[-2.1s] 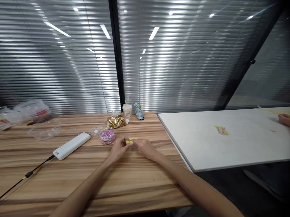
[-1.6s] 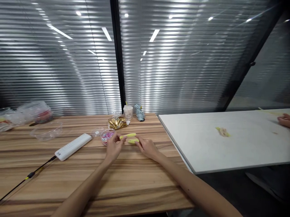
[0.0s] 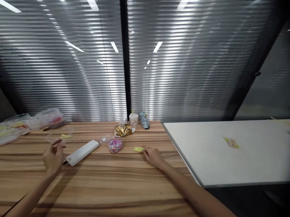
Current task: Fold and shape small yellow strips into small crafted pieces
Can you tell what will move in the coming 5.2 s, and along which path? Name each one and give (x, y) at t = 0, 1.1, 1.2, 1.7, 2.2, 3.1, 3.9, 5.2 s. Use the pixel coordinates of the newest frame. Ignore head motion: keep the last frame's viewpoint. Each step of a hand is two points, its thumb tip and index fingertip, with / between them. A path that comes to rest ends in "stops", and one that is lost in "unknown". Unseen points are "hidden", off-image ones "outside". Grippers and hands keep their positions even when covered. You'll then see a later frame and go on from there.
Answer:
bundle of yellow strips: (139, 149) (139, 149) (141, 151) (142, 151) (142, 151) (144, 151) (144, 151) (143, 147)
left hand: (61, 143)/(62, 140) (142, 147)/(142, 149) (143, 147)/(144, 150) (141, 147)/(140, 149) (144, 149)/(141, 152) (120, 138)/(117, 143) (117, 137)/(118, 140) (138, 146)/(137, 144)
right hand: (144, 151)/(142, 147) (142, 146)/(139, 151) (142, 147)/(140, 152) (145, 145)/(143, 149) (142, 148)/(139, 152) stops

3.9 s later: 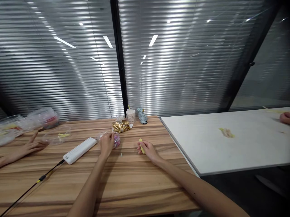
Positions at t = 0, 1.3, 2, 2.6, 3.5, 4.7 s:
left hand: (114, 133)/(115, 136) (136, 141)/(134, 140) (137, 143)/(136, 141) (136, 142)/(135, 141) (137, 143)/(139, 140) (138, 146)/(140, 142)

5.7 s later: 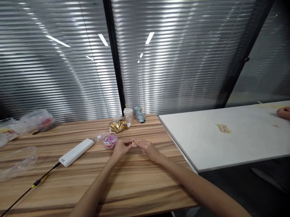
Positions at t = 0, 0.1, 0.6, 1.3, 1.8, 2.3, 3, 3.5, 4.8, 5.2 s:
bundle of yellow strips: (134, 143) (134, 146) (133, 147) (144, 135) (136, 143) (139, 138) (139, 143) (140, 142) (16, 167) (16, 167)
left hand: (135, 145)/(136, 144) (134, 147)/(134, 148) (136, 148)/(133, 151) (139, 143)/(141, 150) (134, 140)/(135, 144) (137, 141)/(141, 140) (137, 143)/(136, 141) (135, 141)/(134, 141) unknown
right hand: (140, 146)/(133, 139) (140, 147)/(132, 140) (138, 148)/(132, 143) (145, 135)/(142, 136) (140, 145)/(137, 143) (142, 140)/(138, 139) (138, 145)/(135, 143) (137, 146)/(137, 136) (140, 144)/(136, 140) (139, 144)/(136, 140)

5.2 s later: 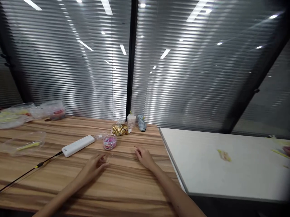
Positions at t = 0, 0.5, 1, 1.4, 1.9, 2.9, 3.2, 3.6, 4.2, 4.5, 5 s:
bunch of yellow and tan strips: (224, 156) (224, 156) (224, 156) (224, 156) (210, 151) (129, 142) (127, 143) (126, 141) (126, 145) stops
left hand: (106, 163)/(107, 156) (126, 150)/(125, 153) (130, 149)/(129, 151) (130, 150)/(129, 152) (130, 152)/(130, 154) (134, 147)/(135, 147) (132, 147)/(132, 146) (128, 143)/(127, 143) stops
right hand: (136, 151)/(134, 146) (139, 148)/(136, 144) (188, 144)/(187, 140) (217, 156)/(221, 153) (212, 154)/(208, 154) (136, 151)/(132, 149) (135, 152)/(128, 151) (135, 147)/(130, 145) (135, 150)/(129, 144) (135, 147)/(131, 144) (133, 148)/(132, 140)

